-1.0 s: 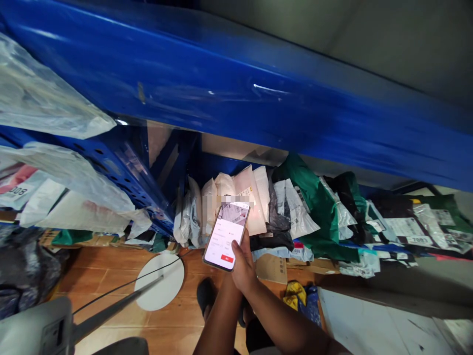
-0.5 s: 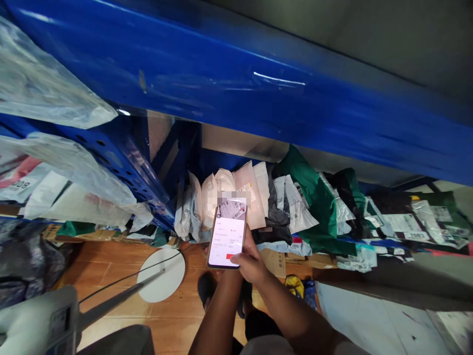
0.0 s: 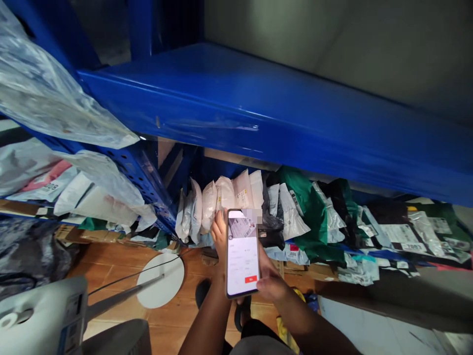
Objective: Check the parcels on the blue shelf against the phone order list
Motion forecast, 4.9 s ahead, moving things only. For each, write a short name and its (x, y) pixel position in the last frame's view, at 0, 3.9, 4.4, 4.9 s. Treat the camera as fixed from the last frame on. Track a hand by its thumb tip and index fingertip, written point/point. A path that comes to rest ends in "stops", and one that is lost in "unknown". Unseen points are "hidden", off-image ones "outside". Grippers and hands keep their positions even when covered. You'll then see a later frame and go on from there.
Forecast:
smartphone: (242, 252) (158, 296) (160, 304) (232, 281)
left hand: (230, 225)/(227, 212) (226, 238)/(228, 225) (221, 242)/(226, 231) (212, 228)/(211, 222)
right hand: (254, 284)/(240, 236) (159, 326)/(166, 278) (167, 354)/(164, 280) (240, 316)/(229, 256)

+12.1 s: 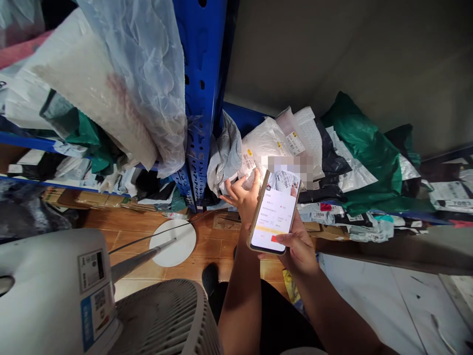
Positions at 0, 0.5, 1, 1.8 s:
smartphone: (275, 210) (278, 210) (280, 211) (285, 212)
right hand: (272, 236)/(283, 191) (275, 238)/(288, 191) (278, 238)/(290, 191) (285, 239)/(299, 194)

